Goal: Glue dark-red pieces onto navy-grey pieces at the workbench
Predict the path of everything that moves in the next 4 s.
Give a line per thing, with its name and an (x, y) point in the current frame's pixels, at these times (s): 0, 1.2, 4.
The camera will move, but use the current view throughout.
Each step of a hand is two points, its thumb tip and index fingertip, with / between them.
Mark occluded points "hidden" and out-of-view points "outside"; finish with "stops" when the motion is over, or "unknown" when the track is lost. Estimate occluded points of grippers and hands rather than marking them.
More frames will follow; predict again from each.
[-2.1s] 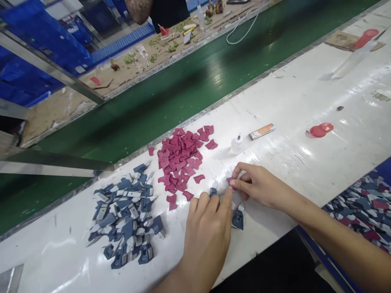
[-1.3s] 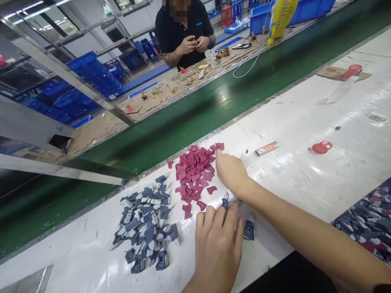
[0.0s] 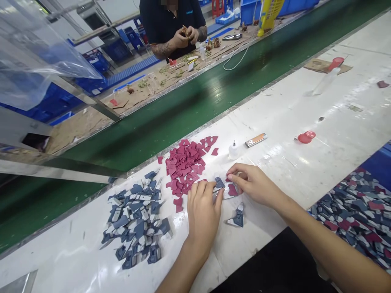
right hand: (229, 176)/(229, 179) (224, 178)/(224, 179) (219, 179)/(224, 180)

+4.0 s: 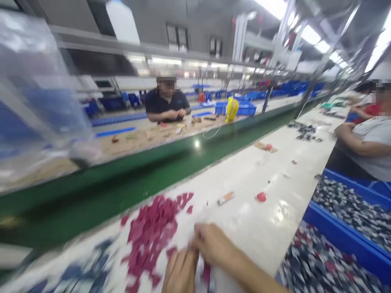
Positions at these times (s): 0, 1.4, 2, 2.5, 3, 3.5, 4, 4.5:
navy-grey plastic piece: hidden outside (220, 292) (225, 290) (224, 291) outside (224, 292) (226, 288)
dark-red plastic piece: hidden (182, 219) (229, 288) (226, 291) (225, 287) outside (223, 286) (227, 286)
right hand: (196, 240)/(200, 240) (182, 217)/(187, 222) (225, 281)/(229, 292) (222, 284)/(230, 290) (221, 282)/(228, 290) (213, 272)/(227, 290) (220, 278)/(228, 290) (232, 270)/(232, 286)

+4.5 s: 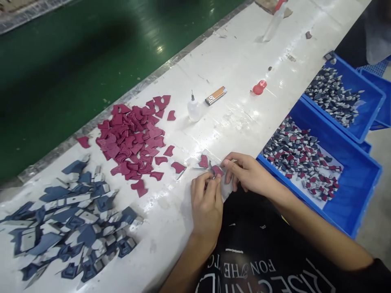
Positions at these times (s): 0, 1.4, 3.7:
navy-grey plastic piece: (216, 172) (234, 155) (266, 171)
dark-red plastic piece: (218, 171) (236, 158) (270, 174)
left hand: (217, 182)/(222, 183) (234, 158)/(232, 167) (267, 175)/(280, 156)
right hand: (221, 161)/(222, 170) (231, 155)/(239, 166) (261, 150)/(257, 155)

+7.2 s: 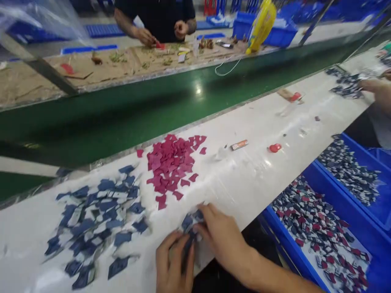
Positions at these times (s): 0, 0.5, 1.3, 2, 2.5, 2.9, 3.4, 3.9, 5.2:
translucent glue bottle: (221, 153) (221, 153) (259, 157) (259, 165) (270, 169) (268, 171) (259, 175) (252, 177) (254, 174)
navy-grey plastic piece: hidden (230, 193) (235, 181) (235, 181) (240, 189) (237, 183) (235, 181) stops
left hand: (188, 253)/(191, 241) (205, 202)/(208, 196) (227, 179)/(228, 174) (228, 173)/(231, 166) (234, 188)/(236, 184) (241, 185)/(235, 183) (238, 186)/(233, 185) stops
right hand: (200, 225)/(194, 211) (230, 180)/(228, 171) (261, 148)/(256, 148) (255, 160)/(258, 155) (276, 158)/(266, 168) (266, 162)/(265, 172) (253, 167)/(257, 176) (245, 171)/(251, 179) (245, 168)/(252, 172)

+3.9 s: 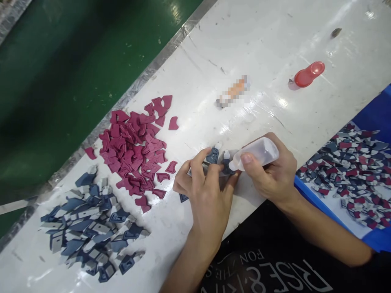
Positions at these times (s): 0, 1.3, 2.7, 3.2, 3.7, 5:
translucent glue bottle: (255, 154) (257, 150) (271, 144) (265, 144) (268, 146) (254, 152)
navy-grey plastic piece: (226, 166) (228, 166) (231, 153) stops
navy-grey plastic piece: (212, 155) (212, 155) (213, 158) (213, 154) (212, 154) (221, 167)
left hand: (232, 169)/(224, 172) (231, 168)/(225, 172) (227, 167)/(218, 152) (234, 163)/(227, 158) (229, 164)/(228, 160) (223, 173)/(219, 168)
right hand: (238, 155)/(252, 162) (238, 150)/(252, 153) (259, 139)/(267, 153) (250, 144)/(261, 153) (253, 145)/(264, 155) (238, 154)/(245, 163)

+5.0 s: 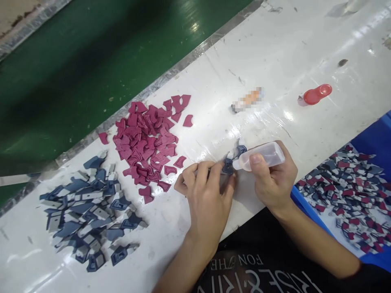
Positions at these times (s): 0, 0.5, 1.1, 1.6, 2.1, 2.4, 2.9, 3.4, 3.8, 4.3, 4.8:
translucent glue bottle: (261, 156) (264, 160) (264, 151) (261, 155) (280, 160) (270, 168) (246, 175) (246, 177) (255, 177) (243, 171) (250, 175)
navy-grey plastic piece: (228, 166) (228, 166) (228, 165) (227, 165) (228, 158) stops
navy-grey plastic piece: hidden hidden hidden hidden (205, 175) (214, 181) (218, 180) stops
left hand: (229, 173)/(226, 167) (229, 172)/(227, 166) (228, 173)/(226, 168) (228, 172)/(225, 167) (213, 180)/(203, 165) (209, 189)/(212, 171) (222, 186)/(216, 184) (220, 186)/(217, 186) (221, 185)/(217, 186) stops
right hand: (249, 154)/(253, 164) (250, 158)/(261, 169) (249, 147)/(260, 158) (246, 152)/(256, 160) (270, 155)/(266, 160) (258, 165)/(255, 168) (232, 176)/(240, 178) (231, 177)/(242, 180) (238, 176)/(250, 178) (227, 171)/(237, 170) (235, 175)/(241, 173)

